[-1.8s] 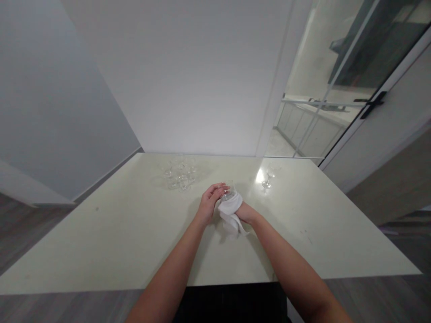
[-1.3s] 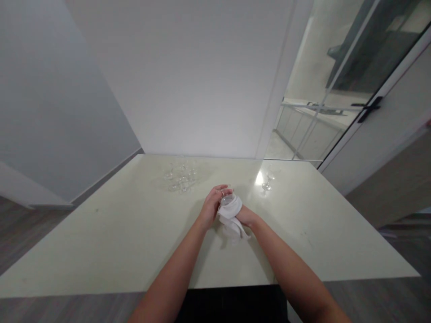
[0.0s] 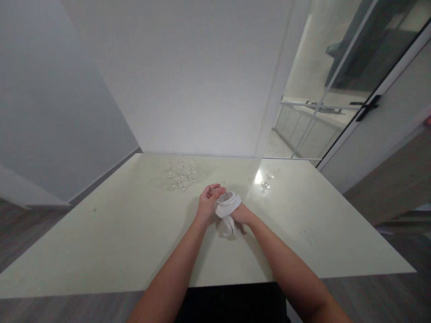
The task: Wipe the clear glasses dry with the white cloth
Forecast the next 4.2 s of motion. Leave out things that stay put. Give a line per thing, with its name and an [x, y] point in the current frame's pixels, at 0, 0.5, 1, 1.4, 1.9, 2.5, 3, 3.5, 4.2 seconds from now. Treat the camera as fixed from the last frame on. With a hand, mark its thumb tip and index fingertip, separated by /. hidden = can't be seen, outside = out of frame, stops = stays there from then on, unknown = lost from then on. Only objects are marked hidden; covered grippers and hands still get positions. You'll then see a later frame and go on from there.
white cloth: [228, 211] [229, 212] [229, 204] [225, 196] [231, 215] [239, 204] [237, 216] [237, 217] [231, 202]
clear stemmed glass: [224, 196] [225, 196] [215, 192] [198, 189] [227, 195] [226, 198] [225, 202] [225, 200] [224, 194]
left hand: [223, 190]/[221, 186] [224, 191]/[223, 185] [214, 186]/[209, 181] [191, 185]/[189, 182] [235, 202]/[224, 185] [232, 204]/[230, 184] [238, 215]/[235, 196] [236, 211]/[235, 195] [226, 195]/[227, 188]
right hand: [220, 207]/[214, 206] [220, 205]/[215, 204] [223, 202]/[218, 201] [234, 190]/[231, 187] [231, 197]/[228, 196] [236, 189]/[229, 189] [229, 202]/[230, 200] [228, 205]/[227, 200] [226, 201]/[226, 196]

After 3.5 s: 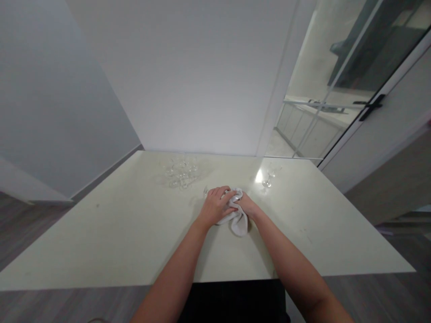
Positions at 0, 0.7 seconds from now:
white cloth: [237, 215] [232, 200]
left hand: [236, 209]/[236, 193] [227, 193]/[228, 186]

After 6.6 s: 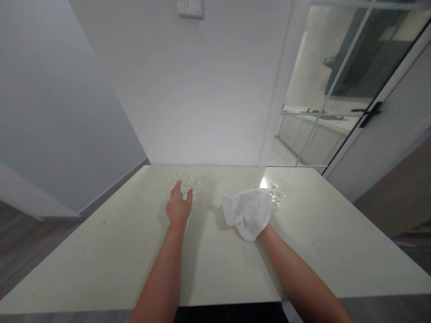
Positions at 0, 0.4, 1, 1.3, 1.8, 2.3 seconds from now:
white cloth: hidden [248, 211] [241, 209] [238, 208] [235, 206] [242, 206]
clear stemmed glass: [183, 190] [181, 191] [228, 206] [232, 210] [234, 203] [238, 210]
left hand: [191, 189]/[181, 181] [190, 190]/[183, 190] [228, 204]/[225, 201] [235, 215]/[234, 201] [229, 208]/[230, 192] [236, 214]/[236, 207]

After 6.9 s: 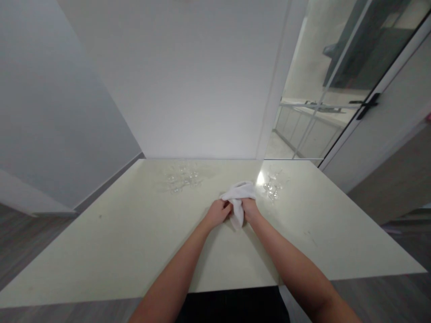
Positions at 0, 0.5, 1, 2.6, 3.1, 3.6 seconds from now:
white cloth: [238, 198] [239, 197] [239, 197] hidden [231, 226] [232, 224]
clear stemmed glass: [234, 205] [234, 205] [233, 205] [226, 198] stops
left hand: [233, 207]/[232, 210] [237, 210]/[235, 206] [234, 204]/[232, 206] [229, 198]/[228, 190] [226, 196]/[230, 193] [225, 195]/[230, 190]

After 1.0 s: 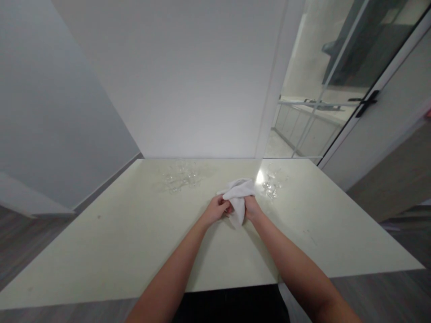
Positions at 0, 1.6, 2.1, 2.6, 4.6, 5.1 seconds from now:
white cloth: [238, 196] hidden [231, 226] [231, 223] [232, 208] [233, 208]
clear stemmed glass: [232, 205] [225, 198] [228, 201] [227, 198] [218, 191] [221, 194]
left hand: [233, 203]/[231, 206] [228, 198]/[227, 189] [225, 195]/[229, 192] [224, 194]/[229, 189] [224, 196]/[215, 179] [228, 200]/[220, 181]

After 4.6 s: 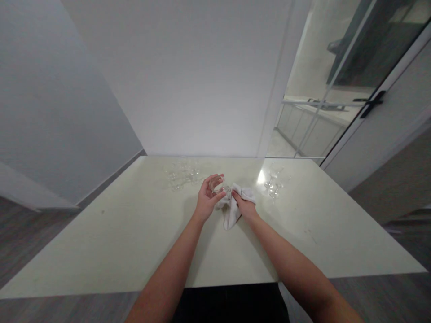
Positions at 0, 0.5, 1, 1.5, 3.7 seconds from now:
white cloth: [233, 206] [234, 206] [233, 205] [237, 191] [231, 198]
clear stemmed glass: [220, 189] [223, 192] [220, 191] [224, 193] [282, 196]
left hand: [226, 194]/[217, 177] [230, 198]/[222, 180] [228, 195]/[216, 176] [229, 196]/[228, 181] [294, 205]/[284, 189]
right hand: [233, 192]/[233, 191] [234, 192]/[233, 191] [233, 191]/[232, 191] [241, 190]/[235, 186] [225, 199]/[223, 193]

